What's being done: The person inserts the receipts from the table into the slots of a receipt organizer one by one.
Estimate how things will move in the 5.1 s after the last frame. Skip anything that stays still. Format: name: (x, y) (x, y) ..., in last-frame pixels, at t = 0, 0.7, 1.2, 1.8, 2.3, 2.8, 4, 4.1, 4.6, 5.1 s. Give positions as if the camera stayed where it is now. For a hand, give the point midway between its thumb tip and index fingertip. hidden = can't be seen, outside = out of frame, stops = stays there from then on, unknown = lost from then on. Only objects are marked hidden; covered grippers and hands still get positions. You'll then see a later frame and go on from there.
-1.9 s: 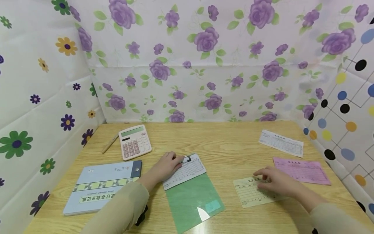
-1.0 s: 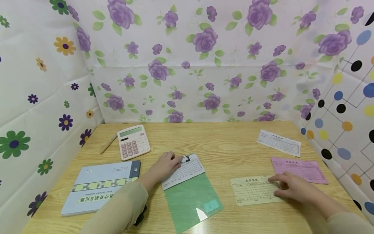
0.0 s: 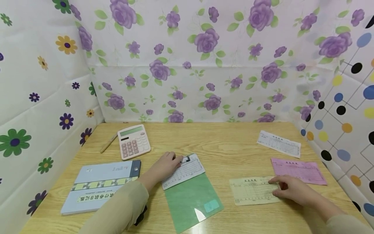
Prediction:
yellow receipt: (255, 190) (251, 176) (225, 170) (194, 176) (184, 180) (182, 179) (180, 173) (180, 173) (182, 173) (183, 172)
right hand: (265, 185) (261, 166) (235, 160) (204, 165) (194, 168) (193, 168) (190, 164) (189, 164) (191, 163) (221, 159)

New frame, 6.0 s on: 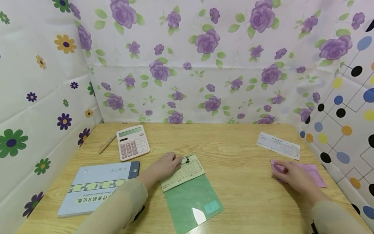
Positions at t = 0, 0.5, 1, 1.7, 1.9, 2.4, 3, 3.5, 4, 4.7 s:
pink receipt: (302, 170) (292, 172) (292, 173) (272, 172) (273, 173) (276, 173) (277, 172) (274, 173) (276, 173) (257, 163)
right hand: (268, 166) (287, 169) (287, 172) (268, 171) (272, 170) (286, 169) (284, 171) (284, 170) (286, 171) (269, 158)

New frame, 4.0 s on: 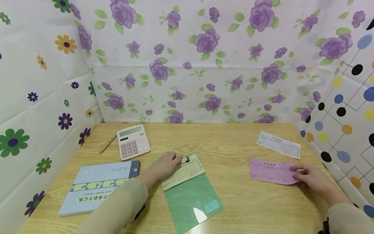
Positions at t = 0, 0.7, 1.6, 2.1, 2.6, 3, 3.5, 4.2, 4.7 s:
pink receipt: (276, 172) (257, 162) (210, 171) (193, 178) (184, 181) (183, 180) (183, 181) (180, 178) (180, 174)
right hand: (286, 170) (269, 157) (221, 162) (205, 168) (196, 169) (194, 168) (194, 169) (191, 168) (189, 165)

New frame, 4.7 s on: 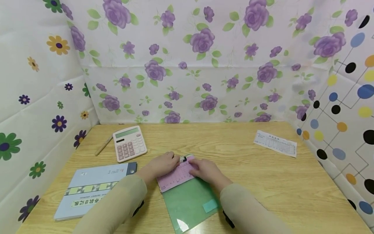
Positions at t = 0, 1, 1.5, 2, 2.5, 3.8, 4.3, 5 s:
white receipt: (275, 144) (275, 144) (275, 144) (275, 144) (275, 142) (251, 164) stops
right hand: (186, 165) (187, 163) (192, 162) (232, 152) (273, 152) (257, 174) (257, 172) (262, 164)

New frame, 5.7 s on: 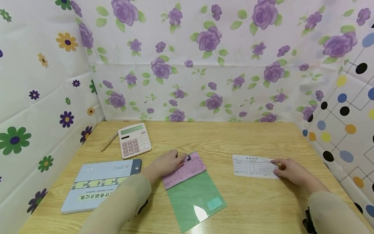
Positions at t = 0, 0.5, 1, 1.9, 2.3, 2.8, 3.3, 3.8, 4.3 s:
white receipt: (256, 166) (257, 166) (261, 165) (261, 160) (253, 157) (233, 161) (214, 170) (198, 177) (189, 180)
right hand: (267, 165) (267, 163) (272, 164) (270, 157) (262, 152) (242, 154) (223, 160) (208, 165) (199, 167)

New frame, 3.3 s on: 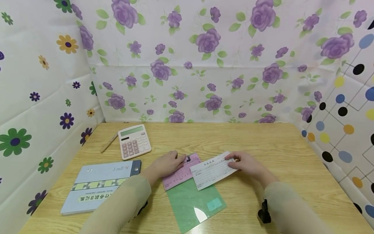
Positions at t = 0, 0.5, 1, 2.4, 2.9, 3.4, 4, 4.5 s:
white receipt: (213, 170) (198, 177) (189, 180) (181, 179) (180, 180) (180, 175) stops
right hand: (223, 160) (207, 166) (199, 168) (191, 168) (191, 167) (190, 165) stops

